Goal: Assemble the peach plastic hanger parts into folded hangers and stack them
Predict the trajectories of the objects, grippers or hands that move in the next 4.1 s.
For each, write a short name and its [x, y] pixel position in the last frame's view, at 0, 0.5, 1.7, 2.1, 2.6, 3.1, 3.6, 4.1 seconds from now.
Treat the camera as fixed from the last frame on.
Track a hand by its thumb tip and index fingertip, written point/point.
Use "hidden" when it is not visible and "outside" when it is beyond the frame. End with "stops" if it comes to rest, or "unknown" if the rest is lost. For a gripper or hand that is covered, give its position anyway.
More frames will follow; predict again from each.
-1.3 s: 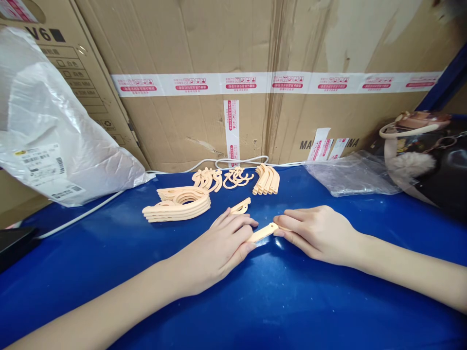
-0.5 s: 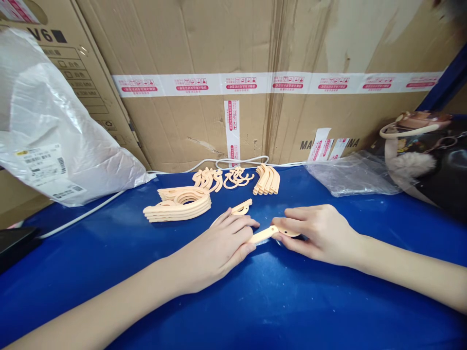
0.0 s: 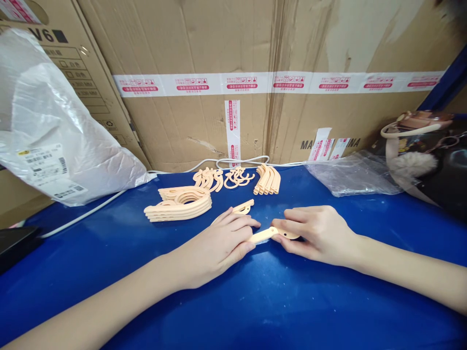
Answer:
peach folding hanger: [261, 236] [254, 250] [248, 256] [254, 247] [262, 242] [258, 229] stops
left hand: [254, 243]/[253, 255] [246, 236]/[247, 247] [239, 219]/[246, 212] [228, 222]/[250, 218] [248, 254]/[261, 224] [257, 252]/[254, 211] [261, 258]/[255, 211] [260, 256]/[257, 210]
right hand: [278, 236]/[275, 231] [282, 255]/[279, 248] [300, 287]/[282, 287] [294, 231]/[275, 241] [277, 250]/[267, 231] [277, 221]/[284, 231] [280, 222]/[292, 235] [278, 226]/[285, 234]

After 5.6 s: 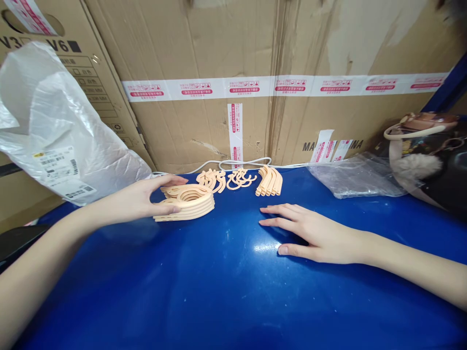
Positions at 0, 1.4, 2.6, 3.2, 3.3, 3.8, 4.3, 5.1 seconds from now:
left hand: [184, 202]/[187, 182] [168, 190]/[169, 189] [166, 205]/[156, 212] [158, 218]/[150, 216] [158, 219]/[151, 219] [146, 212]/[145, 208] [241, 239]/[253, 226] [257, 244]/[262, 223]

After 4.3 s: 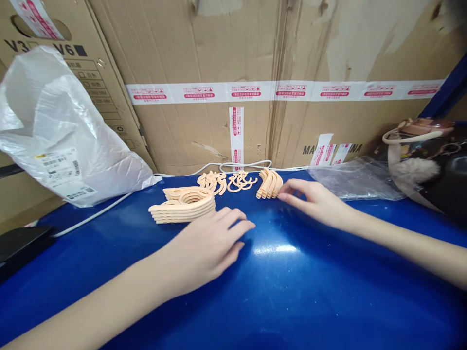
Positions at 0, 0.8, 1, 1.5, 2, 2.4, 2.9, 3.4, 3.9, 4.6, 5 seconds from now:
long peach hanger arm: hidden [277, 184] [277, 183] [297, 193] [269, 239] [267, 246] [268, 249] [272, 252] [270, 253] [271, 255] [270, 257]
long peach hanger arm: hidden [274, 182] [275, 181] [294, 188] [268, 234] [266, 239] [267, 242] [269, 245] [267, 246] stops
peach hanger hook: hidden hidden hidden hidden hidden hidden hidden hidden [245, 181] [254, 196] [280, 219]
left hand: [244, 241]/[255, 229] [259, 247]/[264, 226] [259, 248]/[263, 226] [260, 245]/[261, 214] [254, 241]/[254, 238] [245, 247]/[246, 246] [254, 250]/[245, 249] [253, 254]/[245, 250] [252, 257]/[243, 252] [255, 259]/[243, 252] [254, 263]/[242, 254]
right hand: [280, 198]/[279, 198] [272, 180]/[278, 178] [271, 181]/[278, 180] [286, 184]/[285, 181] [276, 244]/[268, 239] [275, 255]/[273, 246] [275, 257]/[271, 246] [268, 212]/[267, 212] [246, 183]/[245, 183] [267, 209]/[266, 210] [292, 238]/[296, 239]

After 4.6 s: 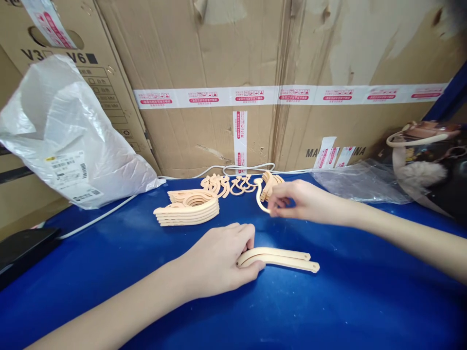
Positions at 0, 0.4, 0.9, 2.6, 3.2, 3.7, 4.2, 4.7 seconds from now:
peach hanger hook: [259, 199] [286, 223] [282, 227] [282, 225] [283, 225] [284, 222] [286, 219] [285, 228]
short curved peach connector: hidden hidden hidden hidden [188, 180] [201, 154] [240, 251] [252, 221]
short curved peach connector: hidden hidden hidden hidden [205, 182] [198, 138] [265, 221] [270, 209]
right hand: [272, 212]/[271, 213] [299, 242]/[302, 243] [294, 243]/[302, 244] [294, 240]/[301, 241] [295, 239]/[300, 240] [292, 220]/[294, 224] [267, 229]/[254, 195] [277, 212]/[268, 210]

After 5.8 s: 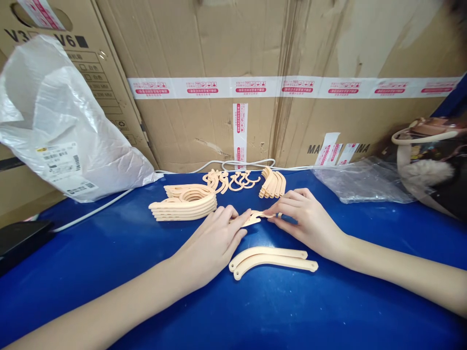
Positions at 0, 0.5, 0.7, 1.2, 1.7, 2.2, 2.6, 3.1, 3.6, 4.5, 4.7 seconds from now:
long peach hanger arm: [274, 260] [274, 260] [274, 260] [274, 260] [274, 260] [274, 260] [274, 260] [275, 261] [278, 265] [280, 259] [284, 263]
peach hanger hook: hidden hidden hidden hidden hidden [283, 224] [283, 224] [282, 222] [282, 223] [279, 201] [279, 201]
short curved peach connector: [250, 222] [249, 224] [249, 229] [248, 218] [246, 218] [245, 216] [246, 215] [239, 215] stops
left hand: [244, 231]/[256, 212] [247, 227]/[256, 226] [247, 230]/[251, 229] [244, 232]/[253, 223] [245, 234]/[253, 221] [250, 239]/[253, 219] [250, 237]/[256, 221] [258, 256]/[240, 253] [261, 271]/[244, 258] [260, 259]/[254, 261] [262, 264]/[254, 265]
right hand: [271, 217]/[266, 218] [269, 221]/[259, 218] [270, 220]/[258, 217] [271, 218]/[259, 213] [274, 212]/[265, 214] [278, 208]/[274, 210] [279, 207]/[277, 207] [291, 209]/[284, 207] [290, 209]/[287, 211] [268, 217]/[267, 224] [268, 218]/[266, 225]

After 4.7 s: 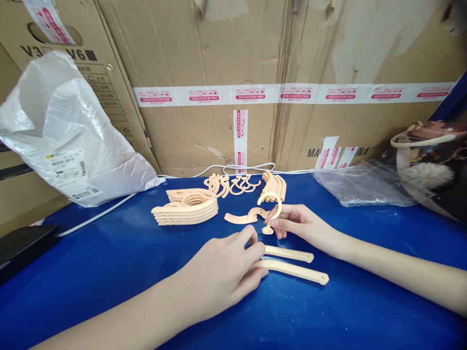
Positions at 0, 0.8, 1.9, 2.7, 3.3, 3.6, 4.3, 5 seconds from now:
long peach hanger arm: [285, 267] [291, 263] [243, 227] [243, 232] [247, 233] [248, 233] [250, 234] [251, 237]
left hand: [263, 268]/[255, 269] [265, 255]/[256, 257] [253, 235]/[236, 247] [246, 238]/[248, 236] [251, 237]/[258, 232] [254, 238]/[261, 232] [253, 239]/[264, 233] [250, 243]/[263, 233]
right hand: [268, 222]/[267, 229] [268, 223]/[268, 229] [278, 221]/[274, 228] [275, 219]/[271, 205] [277, 210]/[272, 189] [276, 213]/[269, 191] [276, 215]/[267, 193] [275, 220]/[266, 196]

